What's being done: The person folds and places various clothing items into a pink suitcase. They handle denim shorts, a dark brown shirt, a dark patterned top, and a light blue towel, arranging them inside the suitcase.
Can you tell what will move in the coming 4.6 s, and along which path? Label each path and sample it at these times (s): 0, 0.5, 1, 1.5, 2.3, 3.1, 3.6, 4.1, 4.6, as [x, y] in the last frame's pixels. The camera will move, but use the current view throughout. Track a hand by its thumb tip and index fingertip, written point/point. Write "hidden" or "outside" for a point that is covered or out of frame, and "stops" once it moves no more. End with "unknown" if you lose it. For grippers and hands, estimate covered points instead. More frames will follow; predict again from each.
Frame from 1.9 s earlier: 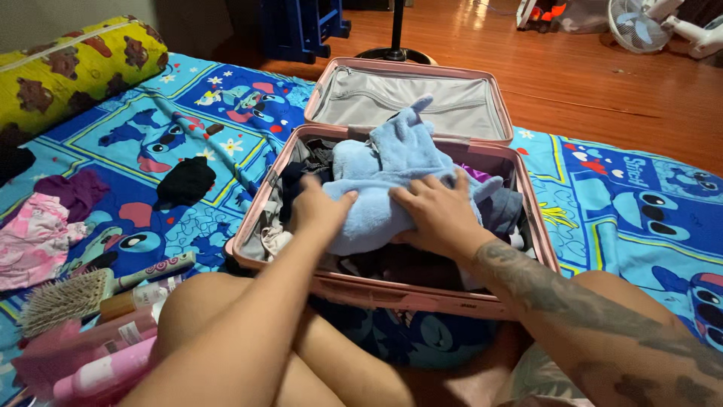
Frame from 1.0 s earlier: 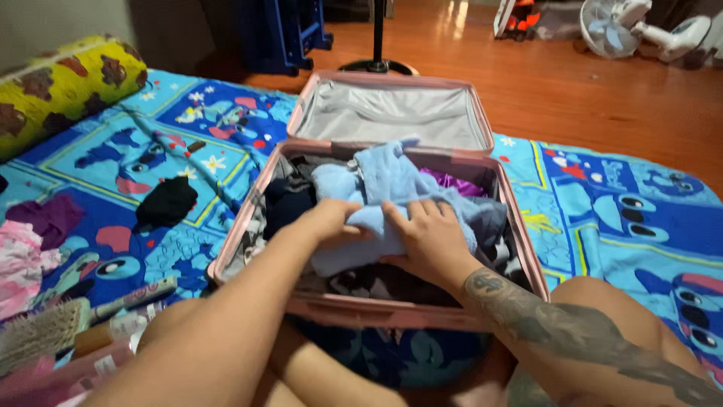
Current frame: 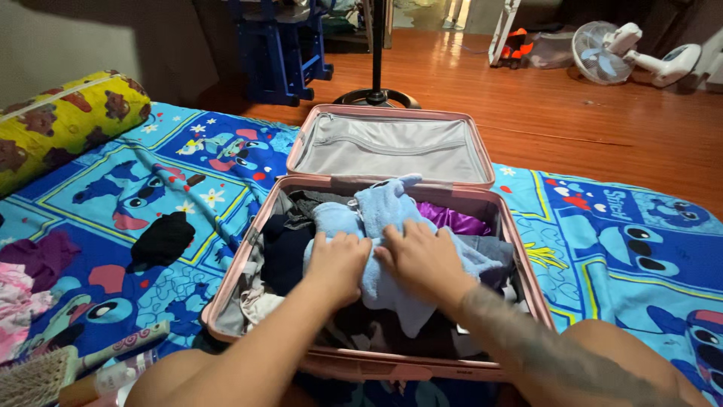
light blue fluffy towel: [386, 240] [373, 228] [385, 229] [388, 213] [381, 223] [401, 234] [435, 270] [374, 260] [403, 225]
left hand: [352, 282]/[363, 255] [353, 294]/[364, 223] [359, 259]/[366, 231] [374, 250]/[347, 201] [347, 210]/[397, 206] [395, 229]/[382, 227] [365, 212]/[426, 214] [294, 218]/[341, 205] [343, 194]/[376, 186]
right hand: [381, 258]/[391, 244] [408, 260]/[378, 227] [399, 258]/[376, 215] [400, 245]/[389, 203] [396, 217]/[387, 222] [413, 237]/[403, 220] [479, 284]/[458, 273] [432, 237]/[427, 234] [457, 228]/[454, 215]

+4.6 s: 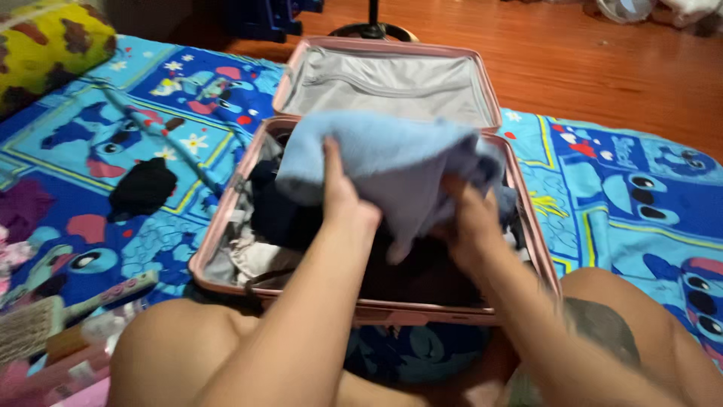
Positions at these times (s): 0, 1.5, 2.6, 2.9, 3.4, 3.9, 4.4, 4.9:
light blue fluffy towel: [390, 170] [423, 165] [422, 167] [414, 153] [420, 159] [421, 164] [416, 162] [419, 149]
left hand: [324, 135]/[361, 128] [419, 178]/[410, 133] [388, 187]/[398, 141] [405, 163]/[392, 140] [432, 183]/[418, 134] [425, 190]/[413, 138] [422, 175]/[406, 137] [422, 136]/[419, 115]
right hand: [447, 172]/[444, 160] [434, 172]/[436, 137] [451, 189]/[445, 139] [445, 167]/[457, 137] [422, 148]/[439, 134] [428, 134]/[451, 143] [430, 155]/[453, 134] [424, 141]/[430, 111]

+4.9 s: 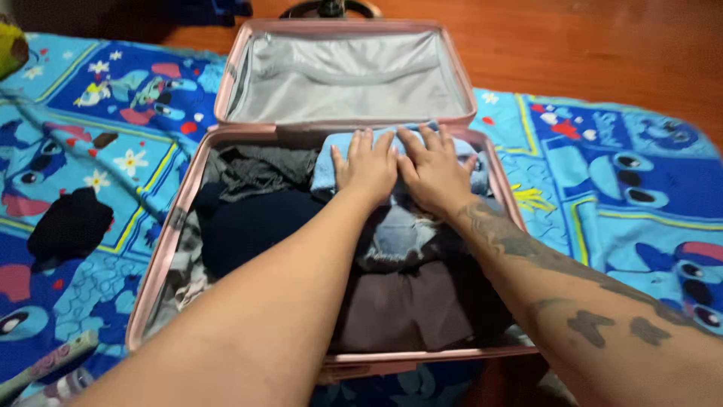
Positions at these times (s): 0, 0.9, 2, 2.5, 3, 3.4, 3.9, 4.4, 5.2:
light blue fluffy towel: [398, 164] [417, 186] [402, 172] stops
small black garment: [70, 226] [70, 226] [70, 226] [70, 226] [70, 226] [70, 226] [97, 234] [135, 239] [141, 209]
left hand: [398, 155]/[392, 131] [360, 271]/[348, 232] [377, 387]/[382, 277] [354, 375]/[369, 274] [363, 363]/[361, 285] [300, 323]/[297, 295] [99, 239]/[58, 223] [136, 250]/[130, 248] [146, 217]/[153, 218]
right hand: [399, 163]/[404, 127] [354, 225]/[366, 183] [437, 374]/[386, 283] [426, 370]/[390, 276] [370, 295]/[376, 238] [302, 292]/[309, 224] [146, 310]/[139, 251] [104, 256]/[88, 215] [139, 221]/[132, 208]

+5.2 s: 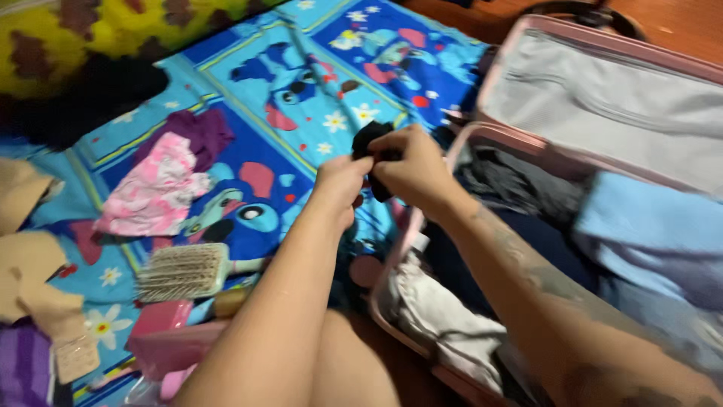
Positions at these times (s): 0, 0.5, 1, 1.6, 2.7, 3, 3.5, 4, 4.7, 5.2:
small black garment: [375, 156] [663, 279] outside outside outside outside outside [719, 367] outside [704, 363]
left hand: [372, 164]/[373, 166] [603, 248]/[607, 241] [701, 301]/[671, 285] [676, 283]/[668, 264] [711, 270]/[681, 223] outside [628, 271]/[685, 298] [696, 335]/[692, 324] [682, 324]/[701, 328] [632, 310]/[607, 295]
right hand: [383, 172]/[378, 155] [638, 275]/[625, 253] outside outside outside outside [696, 350]/outside [691, 336]/[681, 326] [669, 357]/[686, 332] [703, 357]/[720, 350]

